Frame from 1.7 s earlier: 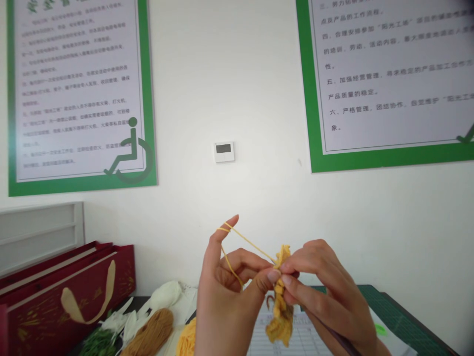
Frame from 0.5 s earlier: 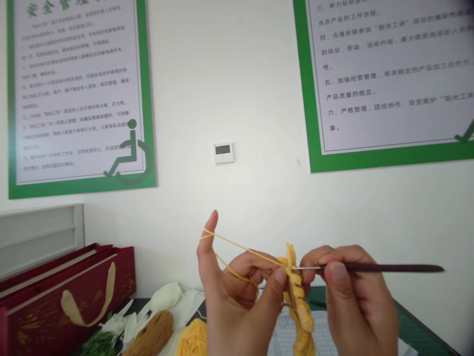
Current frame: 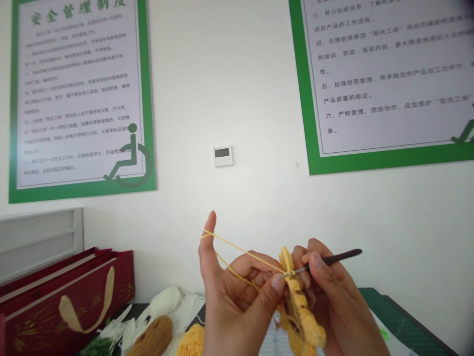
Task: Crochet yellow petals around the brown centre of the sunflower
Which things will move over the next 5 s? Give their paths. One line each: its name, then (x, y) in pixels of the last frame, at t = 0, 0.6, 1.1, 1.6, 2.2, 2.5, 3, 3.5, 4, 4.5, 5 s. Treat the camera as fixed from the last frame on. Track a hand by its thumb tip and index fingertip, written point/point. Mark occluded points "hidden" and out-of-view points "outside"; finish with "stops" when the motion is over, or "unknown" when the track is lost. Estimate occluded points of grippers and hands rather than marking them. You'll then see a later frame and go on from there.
yellow and brown crocheted sunflower: (298, 307) (297, 311) (308, 315) (300, 335) (298, 337) (293, 332) (296, 337) (296, 313) (307, 315) (303, 312) (302, 320)
crochet hook with dark maroon handle: (324, 262) (319, 264) (331, 323) (376, 294) (359, 281) (345, 277) (351, 277) (335, 274) (335, 281) (330, 284) (328, 263)
left hand: (282, 270)/(210, 220) (281, 274)/(201, 220) (304, 291)/(250, 228) (291, 305)/(272, 227) (293, 307)/(268, 224) (287, 310)/(258, 224) (289, 321)/(268, 225) (289, 279)/(241, 221) (294, 283)/(217, 222) (299, 293)/(242, 227) (298, 293)/(234, 223)
right hand: (310, 249)/(310, 276) (307, 257)/(308, 280) (317, 306)/(326, 321) (364, 299)/(353, 299) (349, 286)/(337, 292) (336, 273)/(325, 283) (348, 278)/(332, 288) (305, 268)/(310, 287) (304, 275)/(307, 285) (315, 286)/(310, 288) (324, 266)/(314, 276)

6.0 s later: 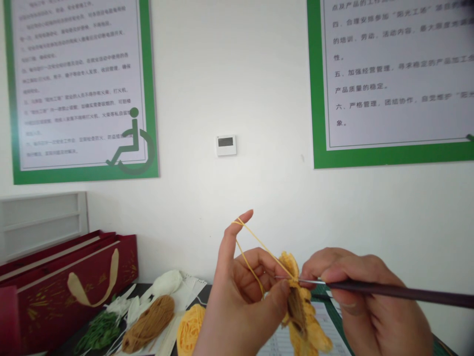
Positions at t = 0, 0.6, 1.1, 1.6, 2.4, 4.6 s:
yellow and brown crocheted sunflower: (300, 308) (297, 298) (294, 279) (302, 297) (325, 308) (313, 320)
crochet hook with dark maroon handle: (374, 290) (339, 305) (323, 311) (326, 247) hidden (367, 268)
left hand: (300, 276)/(246, 215) (294, 271)/(242, 215) (294, 260)/(232, 214) (297, 266)/(244, 212) (321, 301)/(291, 225) (316, 326)/(293, 242)
right hand: (335, 285)/(319, 283) (302, 288)/(308, 285) (306, 286)/(296, 287) (318, 240)/(314, 265) unknown

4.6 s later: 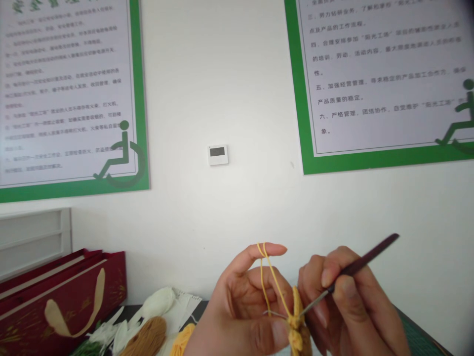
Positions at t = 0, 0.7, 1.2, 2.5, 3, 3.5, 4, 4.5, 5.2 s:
yellow and brown crocheted sunflower: (298, 330) (281, 299) (296, 308) (293, 320) (293, 315) (289, 306) (289, 282) (299, 317) (309, 309)
crochet hook with dark maroon handle: (347, 274) (307, 309) (316, 269) (355, 278) (349, 321) (317, 320) (313, 318) (328, 260) (340, 313)
left hand: (300, 336)/(280, 252) (286, 277)/(236, 227) (290, 290)/(250, 228) (287, 283)/(255, 235) (288, 283)/(254, 237) (289, 287)/(254, 233) (290, 279)/(245, 231) (292, 284)/(255, 231) (309, 303)/(287, 243)
right hand: (339, 270)/(322, 287) (291, 291)/(280, 293) (312, 272)/(300, 276) (329, 284)/(315, 285) (311, 308)/(301, 304) (297, 301)/(293, 304) (295, 300)/(290, 308) (317, 256)/(310, 276) (319, 309)/(315, 300)

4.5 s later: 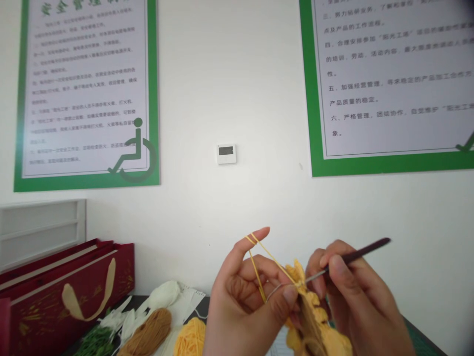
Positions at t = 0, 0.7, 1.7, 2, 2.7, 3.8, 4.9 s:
yellow and brown crocheted sunflower: (312, 316) (323, 309) (313, 310) (316, 313) (320, 312) (307, 320) (296, 292)
crochet hook with dark maroon handle: (341, 262) (355, 315) (348, 307) (349, 308) (352, 310) (365, 273) (328, 313)
left hand: (306, 283)/(266, 229) (324, 302)/(299, 243) (311, 290)/(287, 239) (312, 301)/(299, 244) (319, 300)/(295, 240) (299, 282)/(286, 253) (302, 283)/(281, 245)
right hand: (330, 258)/(322, 277) (333, 310)/(329, 301) (320, 302)/(321, 300) unknown

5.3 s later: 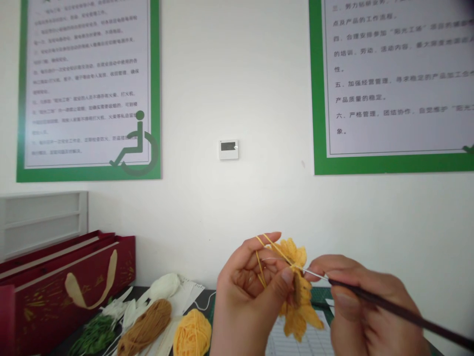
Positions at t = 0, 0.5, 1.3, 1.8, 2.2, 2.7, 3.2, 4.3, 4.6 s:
yellow and brown crocheted sunflower: (298, 291) (309, 299) (311, 314) (315, 306) (324, 312) (319, 317) (318, 307) (303, 315) (300, 311)
crochet hook with dark maroon handle: (374, 300) (351, 277) (386, 280) (351, 305) (358, 310) (339, 259) (346, 311) (379, 280) (361, 322)
left hand: (302, 267)/(283, 239) (308, 272)/(294, 248) (302, 290)/(300, 265) (317, 278)/(297, 252) (327, 295)/(312, 266) (313, 289)/(298, 268) (319, 293)/(295, 235) (301, 277)/(285, 240) (300, 272)/(281, 239)
right hand: (334, 284)/(329, 279) (317, 268)/(317, 268) (363, 278)/(353, 278) (319, 284)/(323, 287) (347, 300)/(351, 295) (338, 259)/(329, 275) (318, 287)/(328, 287) (345, 287)/(337, 281) (325, 297)/(320, 305)

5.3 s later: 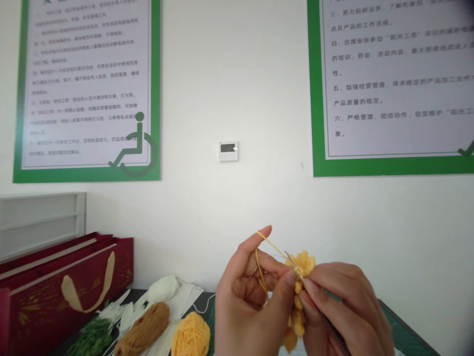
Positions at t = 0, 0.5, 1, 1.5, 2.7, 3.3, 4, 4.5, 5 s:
yellow and brown crocheted sunflower: (298, 300) (299, 306) (301, 302) (302, 297) (302, 306) (288, 300) (280, 277) (287, 303) (287, 303)
crochet hook with dark maroon handle: (323, 314) (347, 311) (346, 315) (344, 316) (342, 260) (327, 320) (320, 320) (329, 287) (335, 263)
left hand: (302, 269)/(270, 229) (287, 270)/(273, 236) (278, 273)/(273, 232) (281, 269)/(257, 230) (298, 269)/(268, 225) (286, 262)/(245, 220) (289, 270)/(228, 217) (285, 266)/(230, 216) (286, 265)/(237, 216)
right hand: (309, 288)/(310, 298) (313, 284)/(307, 286) (313, 289)/(305, 292) (316, 286)/(307, 290) (326, 258)/(321, 276) (315, 305)/(304, 306) (307, 295)/(303, 311) unknown

